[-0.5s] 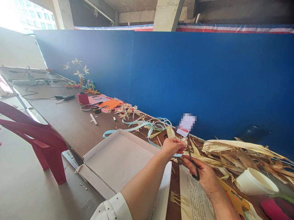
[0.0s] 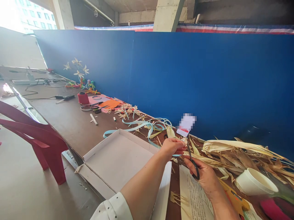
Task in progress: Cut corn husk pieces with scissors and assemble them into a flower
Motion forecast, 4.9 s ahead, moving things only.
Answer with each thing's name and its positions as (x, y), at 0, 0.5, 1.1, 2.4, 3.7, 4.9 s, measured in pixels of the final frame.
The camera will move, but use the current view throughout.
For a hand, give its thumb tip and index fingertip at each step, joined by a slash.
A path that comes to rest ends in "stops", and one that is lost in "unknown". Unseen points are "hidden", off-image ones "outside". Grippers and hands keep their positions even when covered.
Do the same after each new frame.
left hand: (189, 143)/(185, 145) (187, 142)/(183, 144) (188, 146)/(185, 147) (187, 146)/(185, 146) (189, 146)/(184, 147) (182, 141)/(181, 143)

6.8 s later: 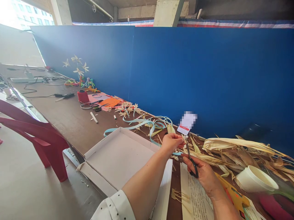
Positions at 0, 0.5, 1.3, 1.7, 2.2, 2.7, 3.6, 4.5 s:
black-handled scissors: (189, 156) (190, 156) (203, 155) (207, 156) (205, 156) (205, 158) (199, 156) (194, 156)
small corn husk piece: (185, 139) (185, 139) (187, 142) (192, 150) (195, 151) (196, 152) (193, 143) (190, 141)
left hand: (185, 139)/(182, 139) (186, 139)/(182, 139) (190, 142)/(185, 142) (193, 149)/(189, 148) (196, 148)/(192, 150) (198, 153)/(201, 154) (196, 143)/(191, 145) (190, 143)/(190, 141)
right hand: (185, 158)/(181, 156) (184, 157)/(181, 156) (193, 154)/(193, 148) (197, 154)/(197, 145) (195, 155)/(195, 146) (196, 156)/(198, 154) (192, 153)/(190, 151) (188, 155)/(184, 151)

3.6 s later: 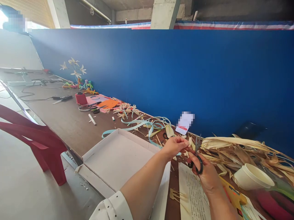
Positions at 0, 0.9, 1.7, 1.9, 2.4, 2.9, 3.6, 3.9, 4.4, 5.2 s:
black-handled scissors: (196, 155) (191, 156) (189, 157) stops
small corn husk piece: (190, 142) (187, 140) (184, 139) stops
left hand: (193, 142)/(188, 145) (187, 143)/(187, 141) (184, 138)/(182, 135) (185, 138)/(182, 134) (183, 138)/(181, 134) stops
right hand: (190, 153)/(187, 151) (185, 155)/(182, 151) (184, 156)/(180, 154) (184, 156)/(181, 159) (184, 156)/(180, 153) (184, 156)/(179, 153) (184, 156)/(179, 155) (183, 157)/(179, 155) (182, 157)/(179, 155) (183, 156)/(180, 153)

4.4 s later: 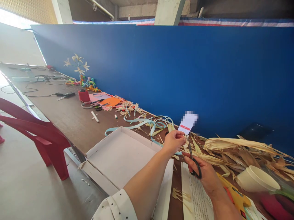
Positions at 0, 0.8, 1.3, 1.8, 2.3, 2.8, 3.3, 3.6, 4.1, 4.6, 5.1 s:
small corn husk piece: (187, 138) (186, 138) (189, 140) (192, 144) (191, 144) (191, 144) stops
left hand: (185, 139)/(184, 135) (186, 138)/(184, 134) (188, 137)/(185, 134) (190, 144)/(190, 143) (192, 146)/(189, 146) (191, 146)/(189, 146) stops
right hand: (186, 157)/(182, 155) (187, 156)/(183, 152) (188, 155)/(184, 152) (189, 155)/(185, 152) (188, 155)/(186, 159) (188, 156)/(185, 157) (188, 155)/(185, 156) (188, 156)/(184, 154) stops

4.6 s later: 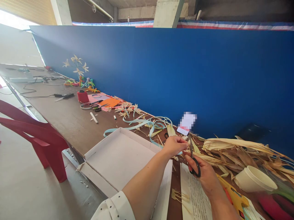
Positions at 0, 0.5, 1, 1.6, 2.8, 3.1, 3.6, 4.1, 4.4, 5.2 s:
black-handled scissors: (192, 156) (192, 157) (197, 155) (207, 156) (216, 159) (219, 161) (212, 157) (194, 156) (191, 156) (190, 157)
small corn husk piece: (189, 143) (188, 142) (188, 143) (196, 154) (202, 156) (202, 156) (200, 155) (191, 147) (188, 140) hidden
left hand: (188, 145)/(187, 145) (188, 145)/(187, 145) (188, 145)/(187, 145) (198, 158)/(195, 152) (205, 157)/(196, 159) (205, 155)/(195, 157) (203, 156)/(196, 155) (194, 144)/(188, 144) (192, 141)/(186, 142) unknown
right hand: (187, 156)/(183, 152) (186, 156)/(182, 152) (191, 154)/(189, 151) (197, 154)/(200, 147) (205, 153)/(208, 149) (208, 153)/(209, 150) (201, 153)/(204, 148) (189, 155)/(185, 153) (187, 155)/(182, 153) (184, 156)/(181, 152)

